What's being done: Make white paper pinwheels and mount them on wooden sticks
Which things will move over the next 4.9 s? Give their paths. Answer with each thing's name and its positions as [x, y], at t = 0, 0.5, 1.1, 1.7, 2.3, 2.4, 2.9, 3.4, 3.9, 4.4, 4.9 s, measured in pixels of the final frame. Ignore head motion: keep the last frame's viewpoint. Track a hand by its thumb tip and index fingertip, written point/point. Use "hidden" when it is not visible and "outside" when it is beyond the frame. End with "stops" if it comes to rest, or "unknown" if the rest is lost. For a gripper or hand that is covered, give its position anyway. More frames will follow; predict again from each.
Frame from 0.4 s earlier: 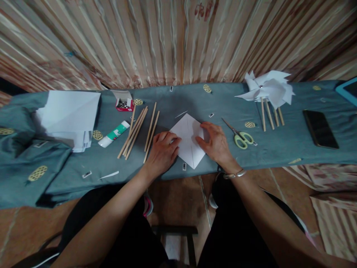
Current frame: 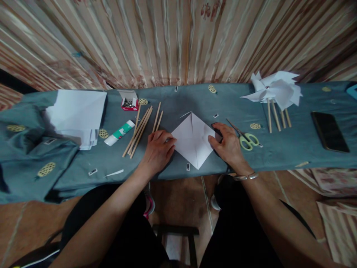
green and white glue stick: [122, 131] [122, 131] [132, 127] [141, 124] [211, 128] [218, 126] [219, 126] [209, 130] [205, 129] [202, 129] [200, 131]
white glue stick cap: [110, 141] [110, 141] [105, 142] [140, 142] [175, 156] [174, 152] [169, 138] [165, 127] stops
left hand: [173, 146]/[177, 142] [169, 144]/[171, 144] [140, 132]/[142, 123] [140, 128]/[145, 128] [181, 133]/[189, 142] [175, 132]/[177, 128] [169, 131]/[175, 117] [198, 158]/[199, 147] stops
right hand: [210, 137]/[211, 126] [215, 136]/[213, 126] [222, 135]/[216, 126] [210, 132]/[207, 125] [215, 124]/[210, 128] [222, 119]/[218, 126] [215, 125]/[214, 128] [201, 132]/[204, 129] [198, 134]/[200, 129] [194, 135]/[197, 131] [193, 137]/[196, 134]

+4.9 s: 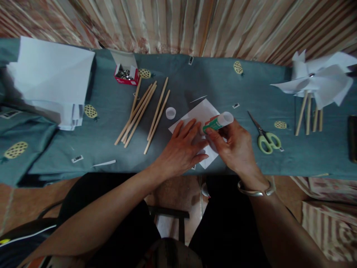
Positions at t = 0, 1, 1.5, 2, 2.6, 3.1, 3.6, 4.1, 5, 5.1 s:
green and white glue stick: [216, 124] [221, 125] [221, 124] [220, 123] [220, 125] [242, 118] [230, 121] [223, 122] [208, 131] [200, 128]
white glue stick cap: [171, 113] [171, 113] [171, 113] [171, 113] [171, 113] [175, 115] [180, 117] [191, 125] [186, 138] [179, 135]
left hand: [208, 158]/[208, 143] [207, 158]/[209, 143] [207, 158]/[208, 144] [208, 159]/[208, 143] [207, 158]/[208, 143] [186, 130]/[190, 110] [180, 120]/[187, 109] [192, 130]/[196, 120] [194, 141]/[195, 131] [185, 136]/[186, 127]
right hand: [206, 130]/[209, 126] [212, 132]/[213, 127] [211, 130]/[214, 124] [209, 129]/[212, 124] [213, 127]/[213, 125] [251, 111]/[244, 114] [234, 118]/[227, 117] [226, 122]/[220, 120] [210, 134]/[206, 131] [212, 135]/[207, 128]

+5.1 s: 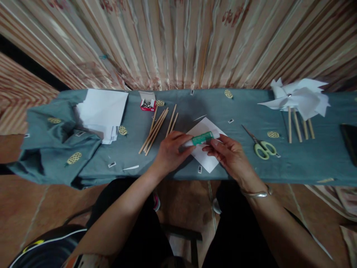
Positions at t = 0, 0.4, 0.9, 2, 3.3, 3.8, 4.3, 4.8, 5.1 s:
green and white glue stick: [203, 138] [142, 126] [140, 129] stops
white glue stick cap: [187, 143] [131, 134] [130, 137] stops
left hand: [192, 144]/[192, 138] [138, 134]/[134, 131] [188, 161]/[193, 150] [201, 158]/[203, 151] [200, 158]/[206, 152] [200, 158]/[206, 153] stops
right hand: [210, 141]/[208, 137] [222, 150]/[218, 146] [222, 160]/[214, 152] [210, 152]/[208, 152] [209, 149]/[208, 144] [210, 148]/[208, 144] stops

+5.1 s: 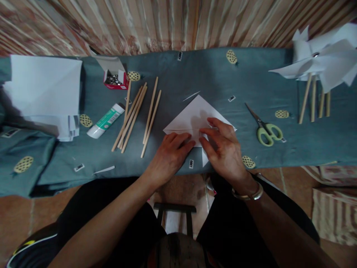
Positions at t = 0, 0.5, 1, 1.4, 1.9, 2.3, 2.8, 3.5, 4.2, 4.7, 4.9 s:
white paper square with diagonal slits: [199, 130] [199, 129] [199, 129] [200, 131] [196, 129] [195, 129] [195, 130] [189, 127] [197, 130] stops
left hand: [190, 149]/[194, 143] [190, 149]/[195, 143] [191, 150]/[195, 145] [193, 149]/[195, 145] [168, 132]/[182, 129] [199, 156]/[199, 150] [197, 153]/[197, 150] [183, 155]/[183, 152] [183, 143]/[185, 142] [185, 145]/[186, 145] [184, 145]/[186, 145]
right hand: [203, 138]/[197, 132] [206, 139]/[197, 133] [202, 140]/[191, 133] [222, 125]/[214, 109] [223, 136]/[217, 129] [224, 137]/[217, 130] [210, 140]/[206, 132] [199, 137]/[193, 132] [214, 143]/[207, 138] [195, 168]/[198, 150] [196, 165]/[197, 153]

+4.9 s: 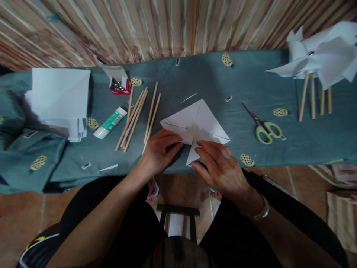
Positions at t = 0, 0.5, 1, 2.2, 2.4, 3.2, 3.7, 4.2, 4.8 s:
left hand: [182, 143]/[184, 143] [187, 149]/[189, 149] [189, 144]/[192, 139] [189, 143]/[192, 143] [189, 143]/[192, 142] [188, 144]/[189, 143] [197, 150]/[194, 146] [197, 151]/[193, 145] [194, 147]/[193, 145]
right hand: [194, 163]/[195, 151] [200, 158]/[196, 149] [202, 143]/[200, 133] [203, 149]/[192, 141] [203, 149]/[193, 141] [205, 147]/[193, 139] [204, 144]/[190, 138] [216, 142]/[208, 126] [197, 170]/[194, 160]

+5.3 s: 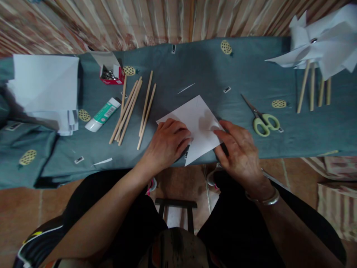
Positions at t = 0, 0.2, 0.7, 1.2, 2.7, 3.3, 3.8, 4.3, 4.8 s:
white paper square with diagonal slits: [195, 129] [194, 130] [189, 138] [189, 139] [189, 137] stops
left hand: [191, 140]/[190, 138] [190, 140]/[189, 137] [185, 143]/[187, 142] [188, 149]/[187, 143] [186, 149]/[190, 143] [185, 148]/[190, 142] stops
right hand: [216, 145]/[210, 132] [213, 150]/[206, 144] [209, 156]/[205, 152] [208, 155]/[205, 152] [196, 141]/[194, 144] [195, 141]/[194, 144] [195, 141]/[192, 141] [199, 143]/[188, 142] [197, 150]/[187, 144]

